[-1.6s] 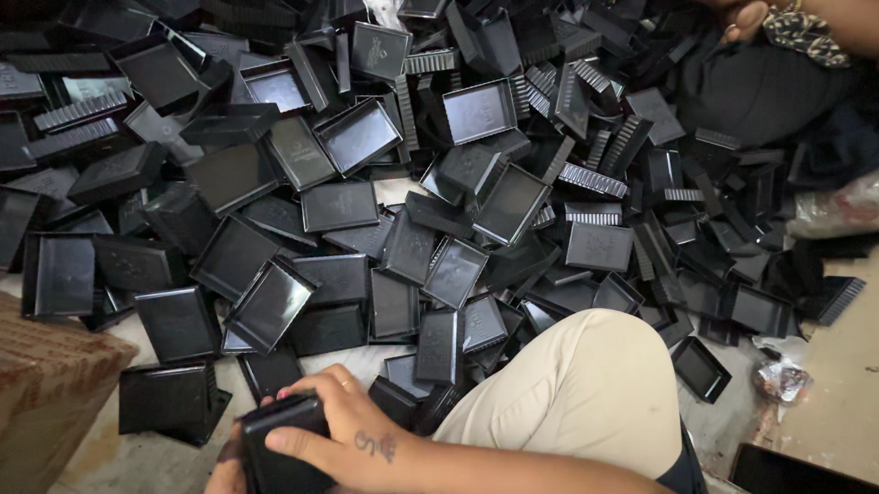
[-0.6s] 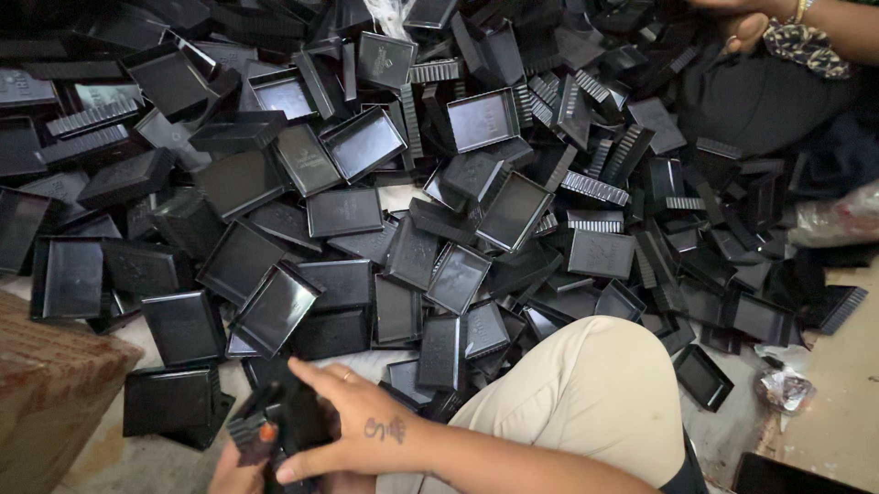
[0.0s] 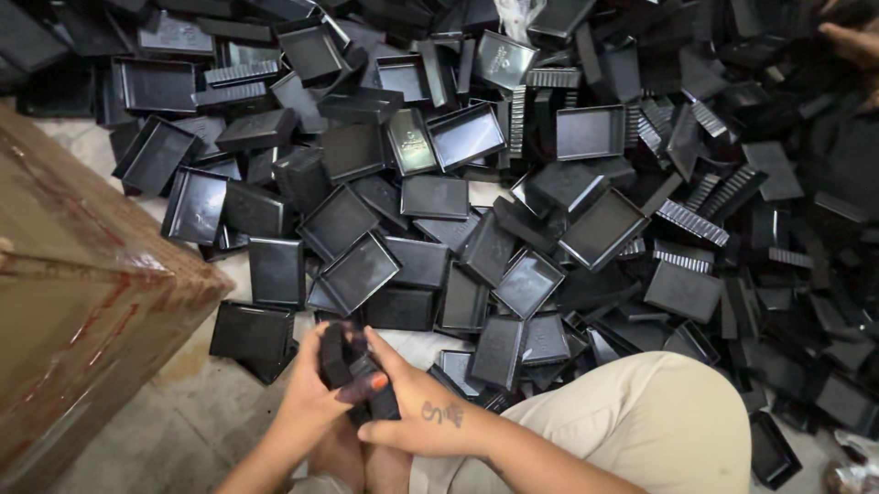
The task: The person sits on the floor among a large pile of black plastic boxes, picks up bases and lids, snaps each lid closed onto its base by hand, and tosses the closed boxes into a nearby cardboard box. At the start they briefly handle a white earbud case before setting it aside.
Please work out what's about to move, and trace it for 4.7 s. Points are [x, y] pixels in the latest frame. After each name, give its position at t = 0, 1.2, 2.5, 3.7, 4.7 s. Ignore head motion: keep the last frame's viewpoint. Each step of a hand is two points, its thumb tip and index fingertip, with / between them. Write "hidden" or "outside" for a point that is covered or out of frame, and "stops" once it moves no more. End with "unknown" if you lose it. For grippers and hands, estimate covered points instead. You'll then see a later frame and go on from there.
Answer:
left hand: [376, 385]/[347, 336] [368, 383]/[361, 365] [366, 364]/[331, 359] [12, 279]/outside [59, 205]/outside
right hand: [365, 440]/[372, 328] [448, 238]/[437, 180] [393, 413]/[376, 384] [445, 434]/[409, 362] [725, 346]/[767, 324]

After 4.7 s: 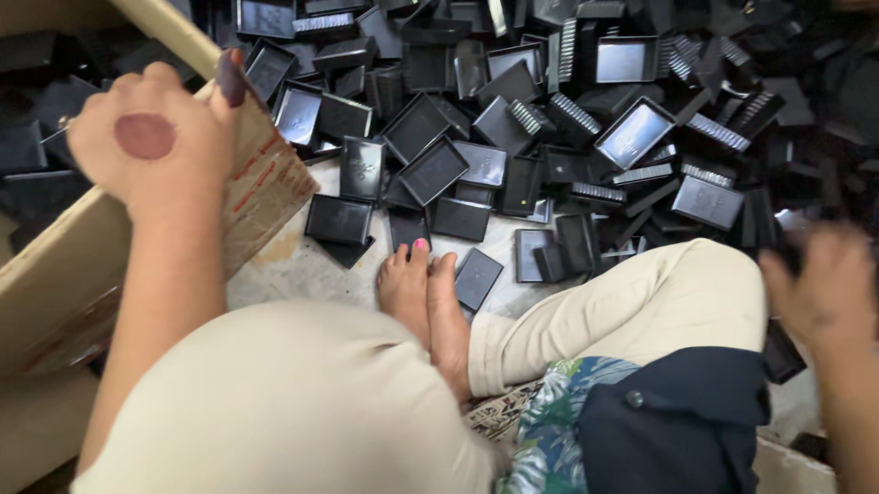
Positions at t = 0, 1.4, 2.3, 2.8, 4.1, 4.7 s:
left hand: [238, 67]/[166, 110] [224, 95]/[164, 138] [435, 252]/[423, 242] [437, 256]/[423, 245] [442, 255]/[422, 228] [446, 269]/[430, 232]
right hand: [741, 242]/[779, 218] [573, 249]/[574, 240] [581, 289]/[586, 252] [571, 244]/[584, 242] [720, 231]/[728, 218] [611, 294]/[605, 274]

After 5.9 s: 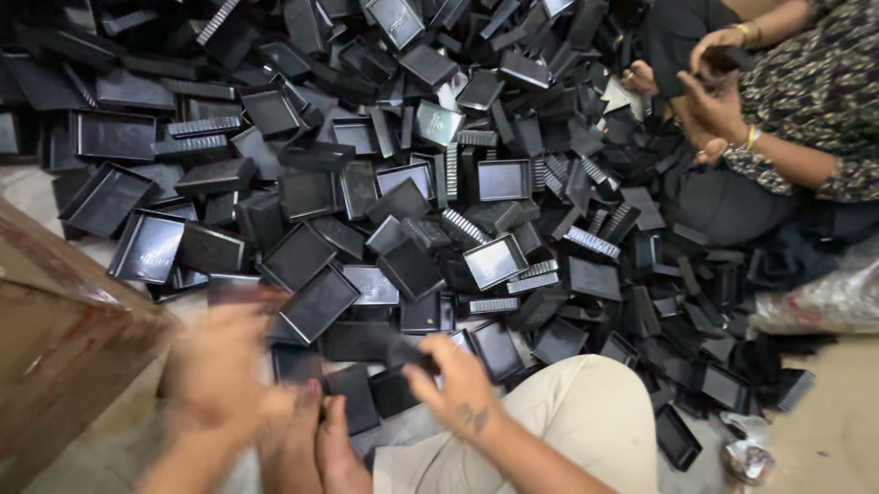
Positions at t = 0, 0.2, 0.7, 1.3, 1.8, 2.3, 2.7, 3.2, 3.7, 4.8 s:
black plastic lid: [409, 357] [364, 409] [317, 434] [325, 434] [351, 473] [349, 457] [353, 431] [358, 417] [364, 417] [336, 305]
black ribbed plastic base: hidden hidden [578, 269] [522, 294] [365, 406] [323, 386] [313, 442] [335, 425] [343, 432] hidden
left hand: [340, 372]/[311, 334] [368, 373]/[350, 320] [331, 373]/[354, 343] [327, 361]/[364, 358] [345, 360]/[362, 363] [282, 315]/[349, 327] [311, 467]/[316, 387] [337, 418]/[343, 372] [341, 433]/[355, 381] [347, 361]/[358, 315]
right hand: [408, 373]/[420, 348] [380, 441]/[385, 381] [551, 305]/[604, 257] [489, 333]/[519, 278] [383, 459]/[372, 359] [383, 474]/[352, 394] [361, 482]/[349, 382] [372, 460]/[356, 363] [370, 463]/[359, 368] [409, 348]/[410, 332]

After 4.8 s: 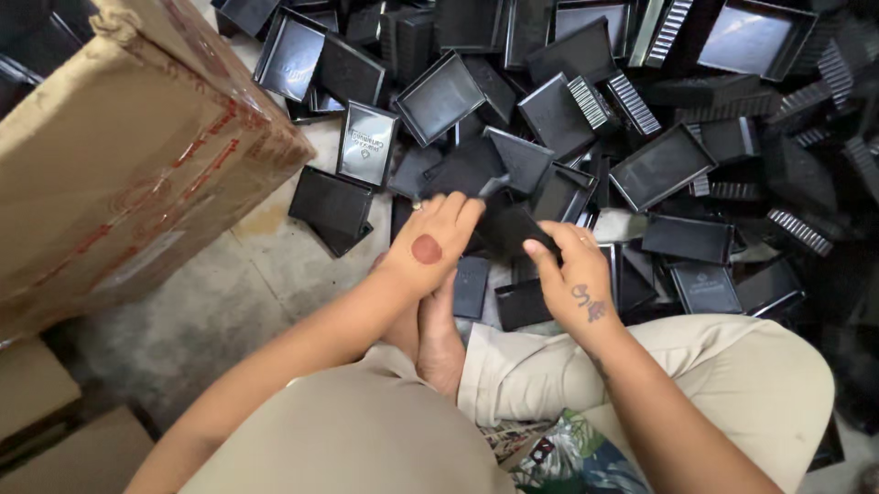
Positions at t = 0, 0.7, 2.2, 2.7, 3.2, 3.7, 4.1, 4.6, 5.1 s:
black ribbed plastic base: hidden hidden [461, 272] [454, 272] [449, 272] [444, 274] [436, 296] hidden hidden
black plastic lid: [516, 231] hidden [487, 275] [484, 278] [484, 281] [479, 287] [452, 304] hidden hidden
black ribbed plastic base: hidden hidden hidden hidden hidden hidden hidden [857, 50] [642, 216]
left hand: [462, 234]/[485, 189] [468, 233]/[512, 211] [451, 315]/[461, 242] [454, 312]/[456, 242] [444, 311]/[453, 245] [446, 295]/[452, 244] [450, 323]/[437, 269] [430, 272]/[426, 263] [430, 260]/[397, 193]
right hand: [531, 242]/[537, 225] [524, 293]/[493, 232] [483, 331]/[498, 247] [473, 332]/[495, 250] [485, 335]/[493, 260] [464, 341]/[475, 256] [443, 344]/[457, 328] [849, 31]/outside [681, 246]/[683, 184]

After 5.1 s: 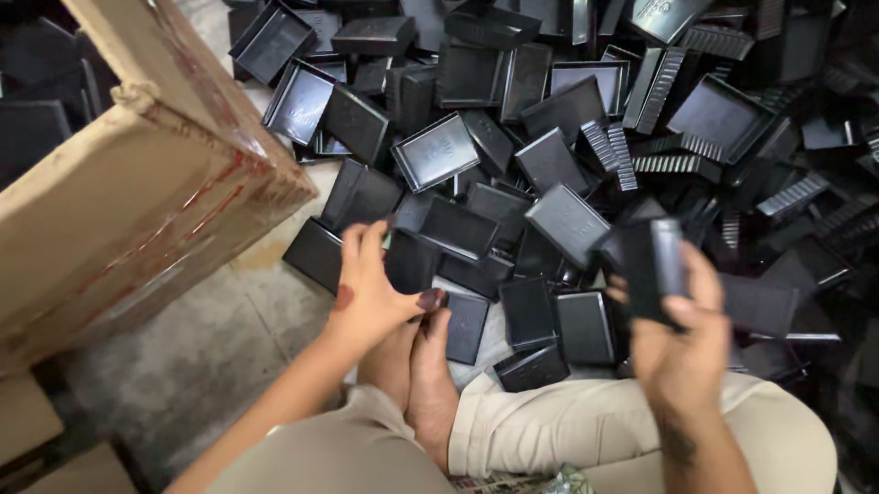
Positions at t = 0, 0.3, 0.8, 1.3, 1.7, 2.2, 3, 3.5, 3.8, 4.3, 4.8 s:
black ribbed plastic base: [635, 268] [455, 356] [465, 336] [459, 306] [464, 330] hidden hidden hidden hidden hidden hidden
black plastic lid: [659, 272] [479, 310] [479, 315] [479, 307] [467, 308] hidden hidden hidden hidden hidden hidden
black plastic lid: hidden hidden hidden hidden hidden hidden [676, 211] [674, 226] [660, 240] [613, 252] [613, 252]
black ribbed plastic base: hidden hidden hidden hidden hidden hidden hidden hidden [700, 240] [428, 296] [423, 295]
left hand: [426, 300]/[395, 233] [428, 391]/[445, 310] [446, 356]/[461, 278] [449, 340]/[454, 272] [440, 334]/[422, 289] [389, 271]/[364, 215] [433, 312]/[428, 286] [424, 307]/[426, 292] [414, 311]/[423, 290] [460, 354]/[452, 267] [431, 293]/[430, 252]
right hand: [673, 300]/[673, 238] [496, 363]/[515, 268] [493, 366]/[490, 294] [488, 377]/[481, 302] [496, 351]/[493, 289] [643, 271]/[681, 262] [607, 256]/[675, 250] [671, 229]/[688, 250] [679, 247]/[703, 233] [458, 377]/[464, 326] [579, 281]/[646, 207]

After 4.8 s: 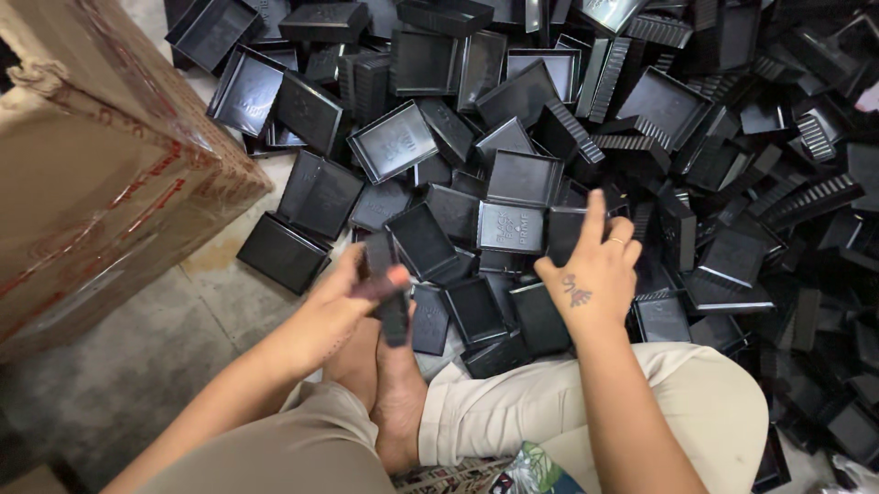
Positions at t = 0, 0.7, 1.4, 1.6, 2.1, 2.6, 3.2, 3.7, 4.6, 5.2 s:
black plastic lid: [571, 236] [531, 220] hidden hidden hidden hidden hidden hidden hidden hidden
black ribbed plastic base: [387, 288] [400, 302] [401, 290] [400, 287] [413, 351] hidden hidden hidden hidden hidden
black plastic lid: hidden hidden [437, 298] [430, 295] [417, 337] hidden hidden hidden hidden hidden
black ribbed plastic base: hidden hidden hidden hidden [603, 224] [588, 218] [377, 283] [408, 295] [422, 326] [409, 350]
black plastic lid: hidden hidden hidden hidden hidden hidden hidden [465, 272] [453, 325] [439, 345]
left hand: [394, 285]/[394, 245] [412, 332]/[406, 267] [417, 333]/[413, 270] [421, 331]/[410, 266] [396, 353]/[378, 309] [392, 310]/[384, 282] [379, 292]/[377, 232] [413, 302]/[412, 254] [428, 334]/[454, 290] [448, 369]/[436, 274]
right hand: [542, 268]/[602, 193] [534, 268]/[564, 196] [439, 331]/[440, 258] [418, 362]/[428, 266] [427, 390]/[412, 319] [553, 252]/[575, 215] [504, 149]/[497, 81] [484, 296]/[484, 264] [451, 377]/[461, 260] [414, 400]/[431, 273]

